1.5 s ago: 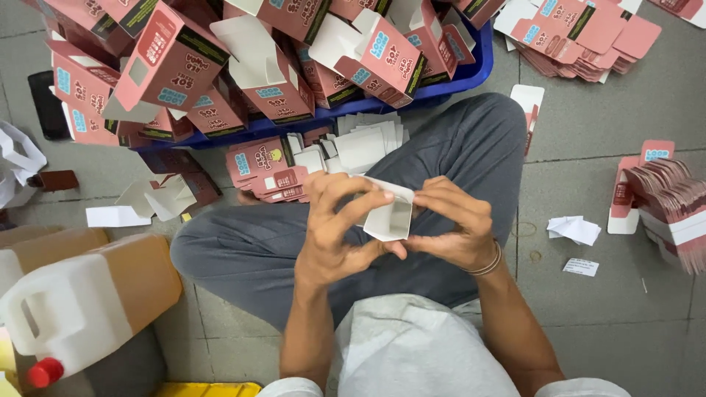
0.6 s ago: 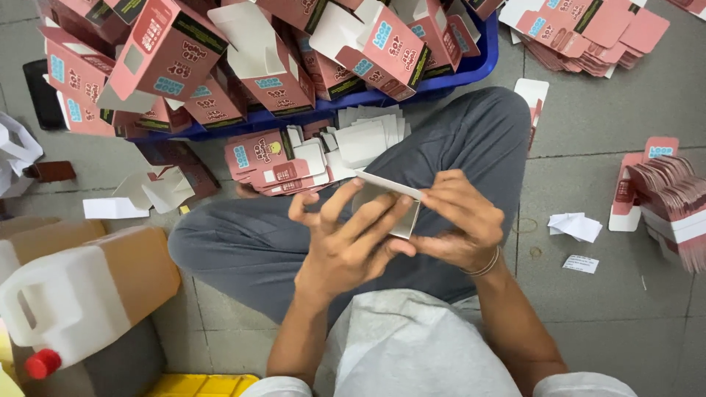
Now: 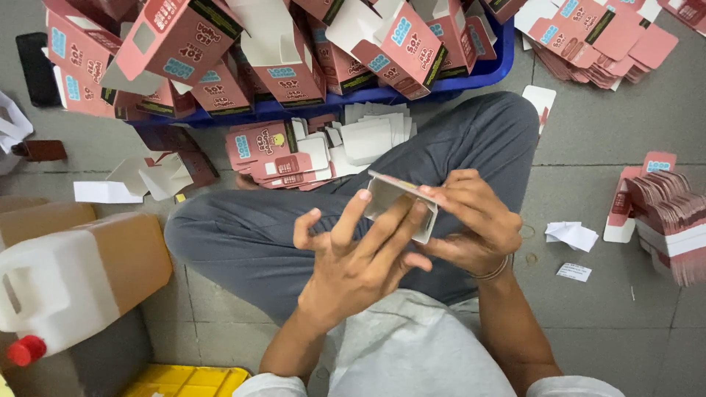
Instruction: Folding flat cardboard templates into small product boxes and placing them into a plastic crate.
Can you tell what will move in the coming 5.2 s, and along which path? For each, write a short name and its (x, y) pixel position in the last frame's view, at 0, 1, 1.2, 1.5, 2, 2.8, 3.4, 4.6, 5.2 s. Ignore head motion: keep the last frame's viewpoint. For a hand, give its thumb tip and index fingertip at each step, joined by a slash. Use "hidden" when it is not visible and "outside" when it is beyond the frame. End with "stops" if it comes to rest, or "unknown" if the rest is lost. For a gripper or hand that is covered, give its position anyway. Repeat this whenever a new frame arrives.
pink cardboard product box: (399, 207) (376, 180) (341, 152) (302, 108) hidden hidden hidden hidden hidden
pink cardboard product box: (271, 151) (271, 151) (271, 151) (271, 151) (271, 151) (271, 151) (275, 147) (405, 180) (399, 215)
left hand: (434, 253)/(423, 204) (379, 228)/(340, 159) (342, 200)/(287, 132) (314, 171)/(204, 100) unknown
right hand: (406, 237)/(433, 201) (485, 175)/(496, 179) (501, 165)/(512, 175) (498, 159)/(509, 179) (499, 150)/(504, 154) (497, 154)/(505, 161) (488, 154)/(502, 166) (406, 196)/(422, 166) (407, 212)/(409, 184)

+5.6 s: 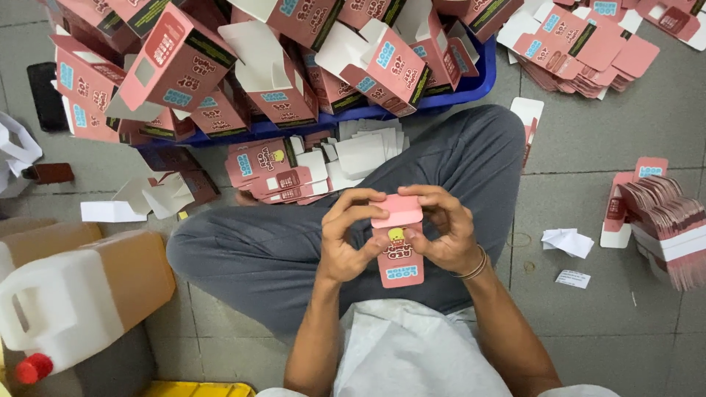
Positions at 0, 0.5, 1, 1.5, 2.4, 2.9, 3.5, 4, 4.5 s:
pink cardboard product box: (398, 240) (393, 242) (397, 243) (407, 244) (447, 240) (459, 205) (467, 196) (469, 196) (463, 204)
left hand: (392, 237)/(389, 214) (386, 213)/(386, 209) (392, 210)/(393, 207) (401, 219)/(401, 208) (390, 198)/(389, 171) (454, 233)/(445, 180) (388, 170)/(385, 148) (362, 173)/(361, 140) (360, 171)/(350, 140)
right hand: (407, 230)/(423, 201) (398, 237)/(408, 206) (400, 234)/(411, 207) (412, 226)/(421, 209) (460, 202)/(460, 186) (474, 208)/(467, 198) (470, 199)/(509, 178) (472, 203)/(512, 173) (451, 217)/(495, 172)

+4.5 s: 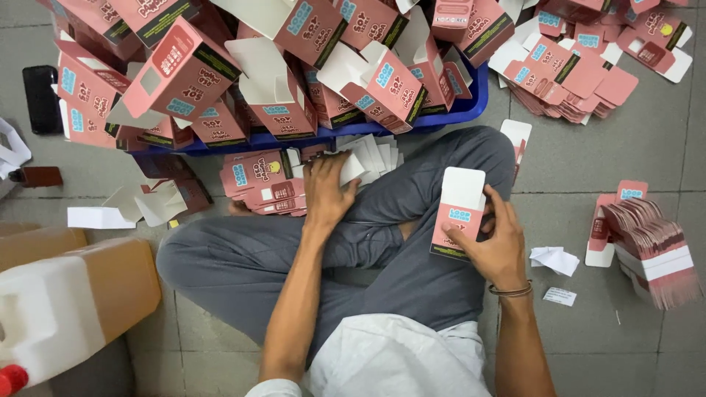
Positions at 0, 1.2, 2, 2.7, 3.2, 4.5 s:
pink cardboard product box: (457, 218) (400, 231) (415, 242) (415, 237) (414, 247) (426, 235)
white cardboard insert: (347, 169) (424, 212) (443, 229) (418, 221) (412, 239) (418, 235)
left hand: (358, 183)/(350, 153) (406, 257)/(393, 210) (433, 270)/(425, 239) (447, 276)/(430, 225) (436, 281)/(424, 246) (424, 270)/(411, 224)
right hand: (446, 230)/(487, 188) (389, 261)/(414, 222) (406, 273)/(424, 226) (400, 267)/(427, 222) (430, 285)/(414, 231) (397, 265)/(436, 205)

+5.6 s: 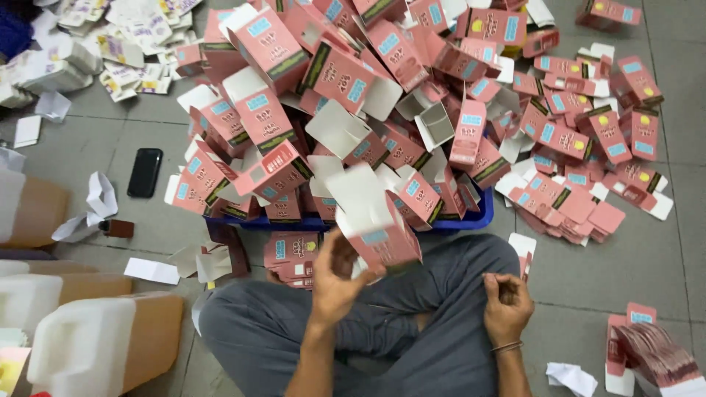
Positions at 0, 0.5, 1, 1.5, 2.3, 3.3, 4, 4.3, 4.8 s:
pink cardboard product box: (295, 257) (295, 257) (295, 257) (305, 254) (362, 249) (380, 283) (381, 293) (370, 294) (380, 296)
left hand: (382, 277)/(359, 232) outside (186, 200)/(200, 199) (306, 254)/(305, 236) (366, 274)/(354, 239) (369, 282)/(370, 264) (371, 276)/(369, 268) (364, 263)/(363, 258) (369, 269)/(374, 264)
right hand: (488, 279)/(496, 280) (486, 271)/(490, 269) (492, 274)/(491, 266) (476, 275)/(485, 267) (409, 281)/(419, 262) (388, 289)/(392, 260) (386, 284)/(401, 258) (378, 289)/(389, 261) (383, 283)/(386, 266)

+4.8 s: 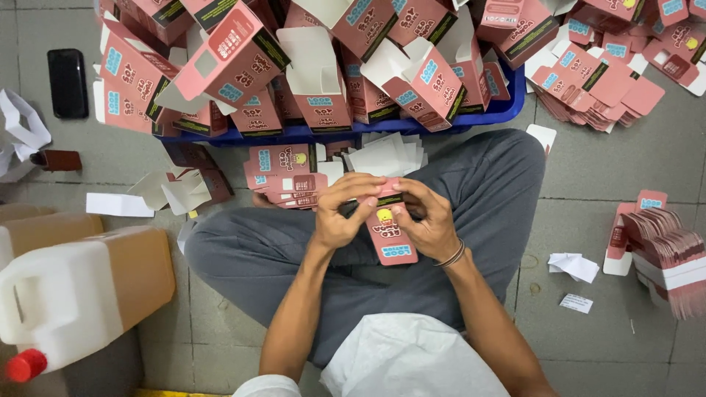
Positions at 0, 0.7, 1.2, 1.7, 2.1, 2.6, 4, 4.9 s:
pink cardboard product box: (389, 223) (413, 225) (456, 211) (495, 204) (472, 201) (407, 199) (410, 195) (415, 197)
white cardboard insert: (376, 157) (376, 157) (376, 157) (383, 157) (373, 163) (395, 181) (409, 191) hidden
left hand: (377, 197)/(382, 190) (392, 252)/(396, 175) (428, 239)/(430, 208) (379, 185)/(378, 148) (378, 184)/(371, 144) (403, 213)/(388, 154) (431, 215)/(427, 187) (415, 234)/(393, 174)
right hand: (391, 207)/(394, 187) (420, 189)/(422, 167) (448, 240)/(466, 201) (499, 210)/(543, 183) (467, 223)/(494, 188) (410, 227)/(425, 192) (411, 221)/(426, 190) (462, 215)/(440, 176)

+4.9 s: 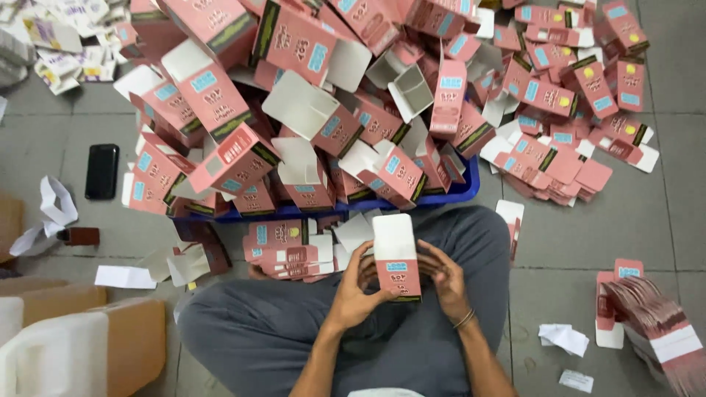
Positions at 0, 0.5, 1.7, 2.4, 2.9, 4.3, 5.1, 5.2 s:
pink cardboard product box: (397, 262) (444, 85) hidden hidden hidden hidden hidden hidden
pink cardboard product box: (288, 246) (288, 246) (288, 246) (284, 241) (341, 255) (389, 264) (390, 279) (390, 279)
left hand: (396, 296)/(375, 242) (435, 130)/(420, 95) (334, 268)/(337, 249) (310, 236)/(312, 217) (353, 280)/(341, 222) (380, 261)/(384, 246) (379, 254)/(378, 243) (379, 257)/(383, 249)
right hand: (437, 278)/(420, 244) (443, 251)/(425, 232) (435, 260)/(425, 240) (428, 254)/(422, 235) (415, 267)/(417, 240) (388, 291)/(403, 242) (388, 290)/(399, 256) (388, 289)/(401, 253)

